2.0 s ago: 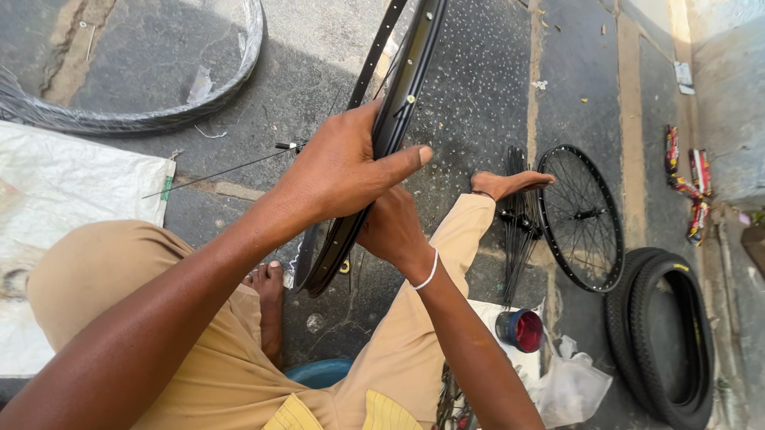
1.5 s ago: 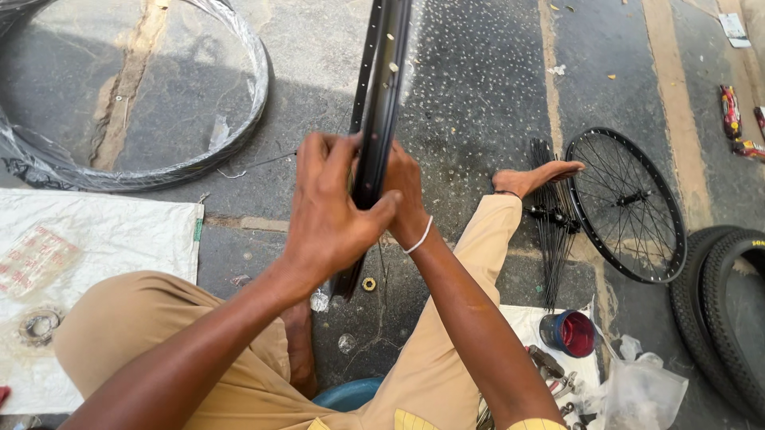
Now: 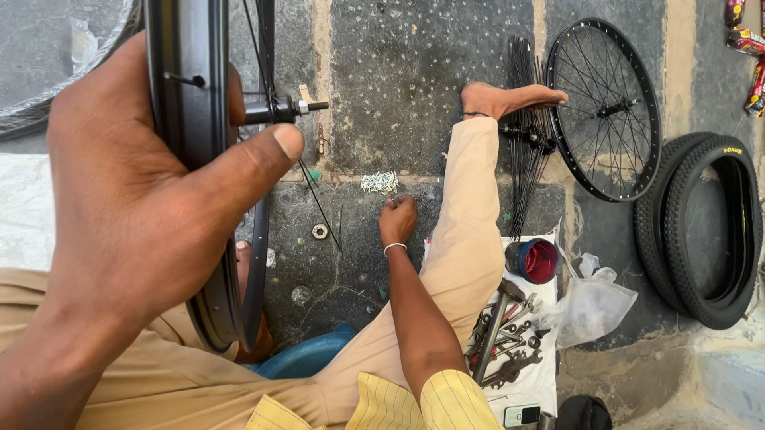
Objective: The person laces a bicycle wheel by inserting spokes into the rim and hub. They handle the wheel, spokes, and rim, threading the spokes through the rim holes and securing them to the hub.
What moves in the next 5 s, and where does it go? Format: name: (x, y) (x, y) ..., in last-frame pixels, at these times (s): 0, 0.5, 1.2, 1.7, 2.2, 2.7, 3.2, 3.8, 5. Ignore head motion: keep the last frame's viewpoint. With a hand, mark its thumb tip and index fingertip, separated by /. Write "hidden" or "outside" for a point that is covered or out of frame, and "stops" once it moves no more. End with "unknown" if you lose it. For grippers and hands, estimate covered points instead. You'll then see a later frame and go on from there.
partly laced black bicycle wheel: (221, 119) (228, 118) (209, 129) (204, 127) (212, 131) (206, 124) (212, 171) (207, 92) (224, 94)
silver spoke nipple: hidden hidden (247, 102) hidden hidden hidden (224, 77) hidden outside
left hand: (286, 138)/(237, 130) (311, 149)/(275, 125) (335, 149)/(300, 100) (354, 148)/(296, 90) (350, 153)/(311, 110) (347, 147)/(290, 104) (293, 166)/(241, 82) (257, 197)/(180, 119) (272, 188)/(231, 153)
right hand: (390, 199)/(400, 196) (391, 145)/(385, 142) (291, 104)/(202, 43) (280, 103)/(352, 92) (256, 128)/(351, 122) (167, 116)/(236, 100) (288, 172)/(292, 167) (233, 130)/(244, 132) (219, 142)/(214, 101)

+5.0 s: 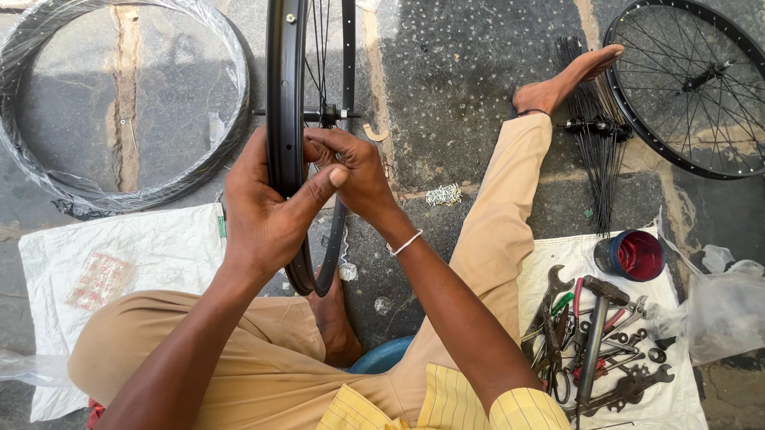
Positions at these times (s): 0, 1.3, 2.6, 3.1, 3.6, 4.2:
partly laced black bicycle wheel: (305, 119) (306, 120) (302, 139) stops
silver spoke nipple: (290, 18) hidden outside outside outside outside
left hand: (340, 172)/(311, 155) (348, 173)/(315, 169) (395, 152)/(369, 124) (393, 157)/(366, 126) (401, 160)/(371, 130) (396, 154)/(370, 127)
right hand: (305, 158)/(300, 133) (463, 204)/(467, 202) (346, 105)/(296, 86) (363, 116)/(361, 89) (361, 124)/(342, 109) (355, 117)/(323, 101)

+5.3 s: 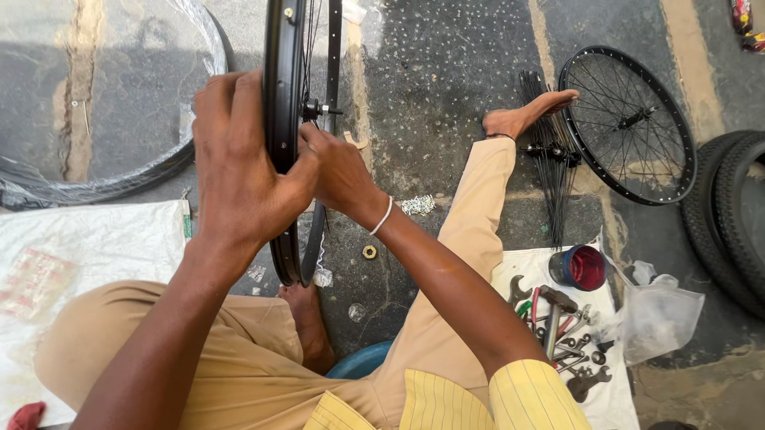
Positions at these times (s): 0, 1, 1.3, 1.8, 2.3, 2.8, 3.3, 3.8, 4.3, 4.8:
partly laced black bicycle wheel: (299, 117) (319, 111) (312, 119) (308, 106) (336, 110) (326, 128) (321, 132) (323, 133) (323, 131) (325, 108)
silver spoke nipple: (288, 13) (322, 13) (333, 5) outside outside outside outside outside outside outside
silver spoke nipple: hidden hidden hidden hidden hidden (408, 125) (417, 116) (393, 112) (371, 109) (351, 106)
left hand: (303, 139)/(271, 90) (365, 167)/(336, 171) (353, 154)/(316, 164) (355, 150)/(321, 169) (410, 141)/(388, 133) (438, 149)/(413, 136) (433, 152)/(408, 134) (433, 153)/(411, 132) (429, 155)/(408, 135) (382, 116)/(359, 101)
right hand: (295, 158)/(297, 144) (332, 137)/(337, 125) (425, 215)/(433, 208) (417, 218)/(423, 220) (431, 117)/(430, 99) (423, 125)/(397, 106) (424, 124)/(419, 106) (408, 130)/(408, 113) (396, 126)/(399, 112) (412, 129)/(426, 111)

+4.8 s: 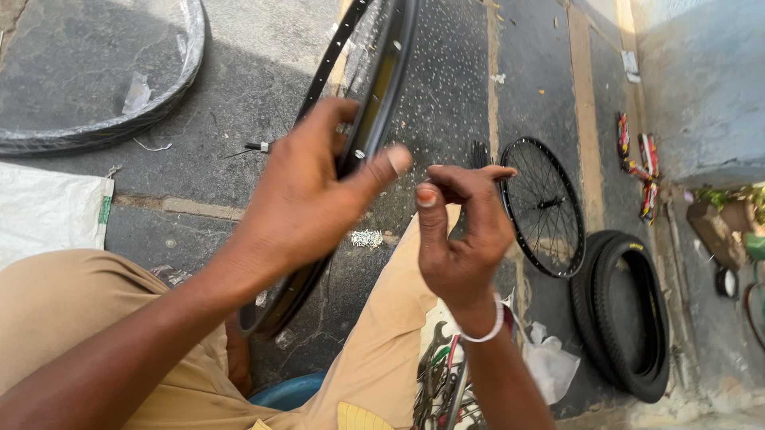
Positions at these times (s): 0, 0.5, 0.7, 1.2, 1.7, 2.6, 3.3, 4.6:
partly laced black bicycle wheel: (335, 149) (334, 139) (278, 129) (289, 128) (283, 109) (264, 108) (315, 115) (334, 140)
silver spoke nipple: (360, 154) (357, 116) (355, 98) (351, 50) (325, 33) hidden (340, 21) (378, 59)
left hand: (389, 173)/(365, 150) (323, 83)/(316, 96) (319, 75)/(309, 90) (336, 95)/(316, 104) (322, 154)/(298, 71) (327, 183)/(281, 144) (340, 195)/(326, 143) (375, 217)/(362, 177)
right hand: (412, 191)/(426, 178) (239, 209)/(244, 197) (211, 186)/(218, 169) (184, 138)/(164, 137) (265, 170)/(262, 163) (263, 142)/(271, 152) (316, 147)/(296, 132) (371, 239)/(369, 240)

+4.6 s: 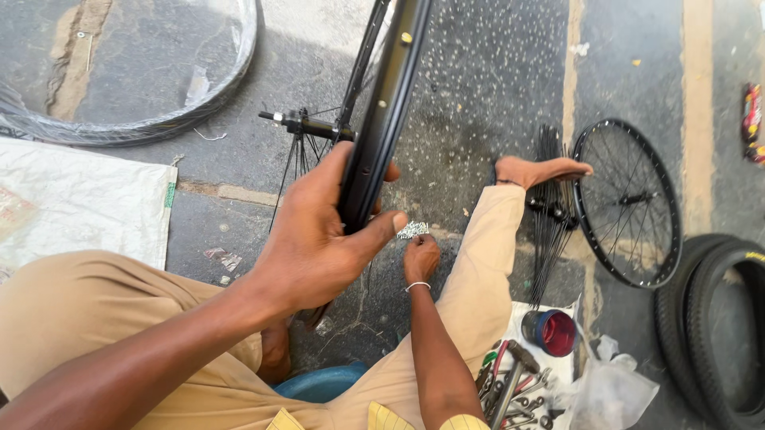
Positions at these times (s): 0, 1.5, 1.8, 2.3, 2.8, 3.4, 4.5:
partly laced black bicycle wheel: (356, 134) (317, 148) (320, 147) (325, 148) (317, 144) (356, 142) (325, 172)
silver spoke nipple: (406, 38) (411, 44) (415, 47) (413, 45) (378, 62) hidden hidden
left hand: (400, 221)/(388, 175) (406, 219)/(384, 184) (407, 220)/(383, 186) (406, 219)/(389, 183) (315, 160)/(313, 142) (273, 164)/(279, 120) (238, 162)/(254, 139)
right hand: (419, 231)/(417, 233) (388, 182)/(384, 146) (390, 185)/(391, 171) (380, 182)/(392, 176) (330, 155)/(300, 146) (286, 169)/(247, 156) (341, 269)/(342, 266)

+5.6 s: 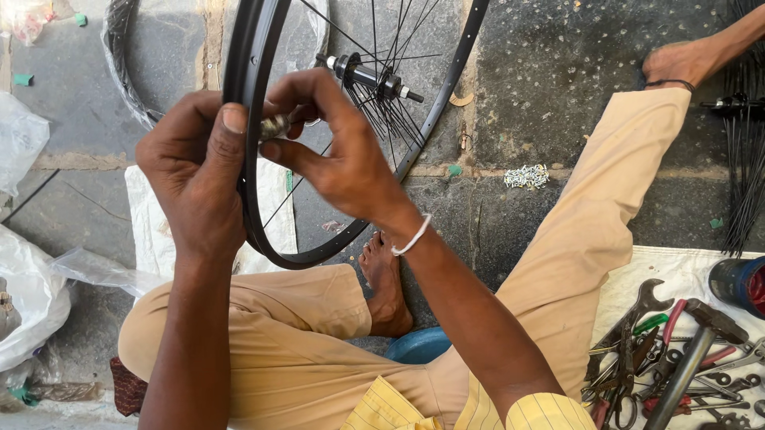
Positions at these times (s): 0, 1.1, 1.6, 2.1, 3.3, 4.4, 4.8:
partly laced black bicycle wheel: (353, 78) (357, 78) (363, 82) (353, 81) (349, 101) (346, 80) (341, 74)
small round metal spoke key: (274, 125) (275, 122) (277, 118) (286, 95) (437, 207) hidden hidden
left hand: (236, 104)/(247, 119) (230, 98)/(237, 124) (239, 102)/(269, 106) (276, 109)/(275, 101) (407, 158)/(360, 125) (439, 134)/(393, 118) (431, 141)/(391, 119)
right hand: (253, 144)/(255, 105) (292, 126)/(287, 100) (273, 140)/(292, 102) (298, 111)/(309, 85) (532, 193)/(538, 193) (391, 128)/(365, 77) (389, 131)/(369, 82)

